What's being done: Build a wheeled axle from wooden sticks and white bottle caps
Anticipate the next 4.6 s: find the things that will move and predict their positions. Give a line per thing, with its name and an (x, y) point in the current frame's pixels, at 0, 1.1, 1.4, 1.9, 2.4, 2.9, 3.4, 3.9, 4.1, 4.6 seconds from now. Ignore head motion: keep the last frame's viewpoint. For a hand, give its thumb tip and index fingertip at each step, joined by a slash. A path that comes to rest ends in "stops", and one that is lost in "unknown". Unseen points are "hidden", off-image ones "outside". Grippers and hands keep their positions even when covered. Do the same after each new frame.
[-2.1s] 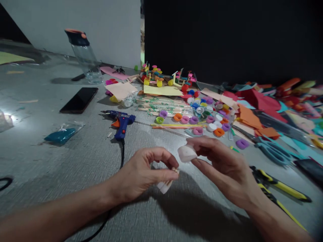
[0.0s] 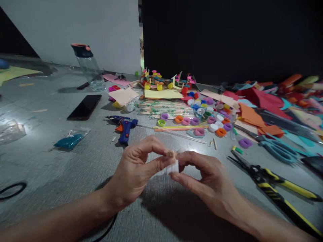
wooden sticks with attached white bottle cap: (172, 163) (172, 162) (172, 162) (180, 154) (183, 157) (186, 158) (184, 162) (182, 163) stops
left hand: (176, 157)/(175, 162) (176, 159)/(175, 166) (175, 159)/(176, 162) (181, 172)/(179, 149) (176, 167)/(180, 156) (175, 166)/(183, 154) (174, 166)/(181, 157) (174, 165)/(181, 157) (174, 164)/(182, 157) (172, 163)/(180, 156)
right hand: (172, 174)/(172, 169) (173, 172)/(176, 171) (174, 171)/(173, 168) (180, 166)/(175, 157) (179, 169)/(178, 156) (196, 166)/(189, 147) (192, 158)/(200, 180) (189, 159)/(196, 179) stops

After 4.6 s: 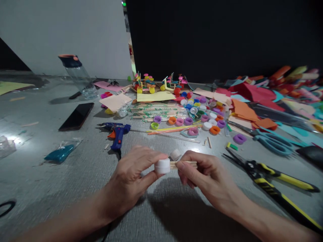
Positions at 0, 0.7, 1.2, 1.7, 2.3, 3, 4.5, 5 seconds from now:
wooden sticks with attached white bottle cap: (171, 165) (165, 157) (162, 156) stops
left hand: (163, 168)/(169, 160) (157, 159)/(161, 155) (155, 160)/(157, 155) (155, 158)/(158, 154) (155, 159)/(159, 153) stops
right hand: (175, 162)/(184, 182) (192, 144)/(186, 146) (182, 156)/(178, 154) (188, 157)/(184, 156) (186, 159)/(183, 156) (184, 157)/(180, 154) (182, 156)/(177, 154) (182, 157)/(176, 154)

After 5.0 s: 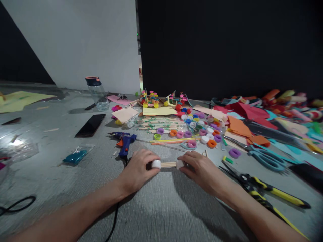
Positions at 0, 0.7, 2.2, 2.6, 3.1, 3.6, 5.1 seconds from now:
wooden sticks with attached white bottle cap: (163, 165) (157, 175) (161, 175) (158, 170) (158, 175) (167, 169) (166, 177)
white bottle cap: (180, 164) (170, 169) (176, 161) stops
blue-handled scissors: (258, 155) (258, 155) (254, 151) (254, 151) (253, 161) (271, 130) (199, 185)
turquoise paper strip: hidden hidden hidden hidden hidden (233, 144) (202, 148)
left hand: (158, 168)/(162, 162) (161, 172)/(163, 174) (159, 174)/(160, 178) (162, 172)/(160, 175) (167, 171)/(166, 176) (167, 173)/(168, 179) (170, 178)/(177, 181)
right hand: (181, 166)/(177, 164) (174, 171)/(167, 167) (268, 159)/(270, 156) (259, 152)/(263, 153) (264, 166)/(271, 171) (267, 127)/(250, 139) (218, 194)/(211, 188)

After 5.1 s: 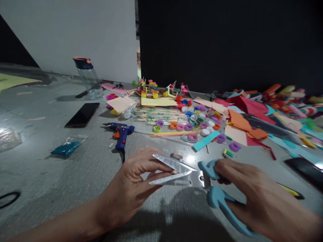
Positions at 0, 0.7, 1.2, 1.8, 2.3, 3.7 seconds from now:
blue-handled scissors: (202, 179) (203, 180) (203, 182) (199, 178) (197, 177) (205, 171)
left hand: (175, 175)/(184, 178) (171, 174)/(179, 182) (175, 178)/(179, 187) (176, 175)/(183, 177) (176, 175)/(181, 182) (175, 172)/(176, 175)
right hand: (223, 189)/(216, 183) (227, 191)/(225, 188) (227, 192)/(228, 197) (218, 185)/(218, 190) (215, 184)/(211, 184) (204, 180)/(215, 179)

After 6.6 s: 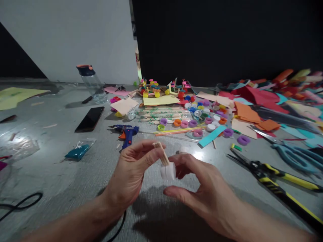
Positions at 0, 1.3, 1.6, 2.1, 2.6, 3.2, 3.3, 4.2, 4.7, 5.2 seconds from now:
wooden sticks with attached white bottle cap: (166, 163) (157, 169) (155, 169) (162, 166) (165, 162) (168, 163) (168, 164) (164, 163) (167, 164) (167, 164)
white bottle cap: hidden (178, 151) (179, 151) (180, 159) (179, 161) (182, 160) (181, 161) (180, 163) stops
left hand: (168, 149)/(163, 146) (161, 158)/(165, 159) (150, 178)/(156, 163) (162, 169)/(161, 167) (165, 165)/(166, 165) (168, 167)/(168, 166) (169, 167)/(168, 167) (163, 170)/(166, 162) (167, 167)/(165, 167) (168, 166)/(165, 168)
right hand: (163, 190)/(170, 167) (181, 155)/(181, 149) (178, 154)/(176, 149) (181, 163)/(178, 156) (178, 164)/(175, 159) (184, 164)/(181, 164) (183, 164)/(181, 166) (180, 166)/(179, 167) stops

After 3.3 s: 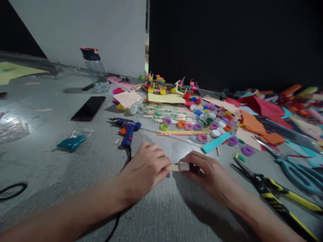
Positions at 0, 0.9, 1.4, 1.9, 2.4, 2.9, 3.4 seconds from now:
wooden sticks with attached white bottle cap: (171, 167) (166, 166) (169, 167) (169, 167) (170, 168) (160, 144) (92, 96)
left hand: (171, 171)/(170, 170) (164, 174)/(168, 165) (169, 170)/(167, 171) (169, 170)/(166, 171) (169, 170)/(168, 169) (163, 146)/(163, 144) (104, 97)/(101, 89)
right hand: (185, 169)/(184, 171) (183, 171)/(182, 173) (182, 171)/(181, 172) (182, 172)/(181, 174) (183, 172)/(181, 172) (186, 162)/(183, 160) (119, 132)/(127, 134)

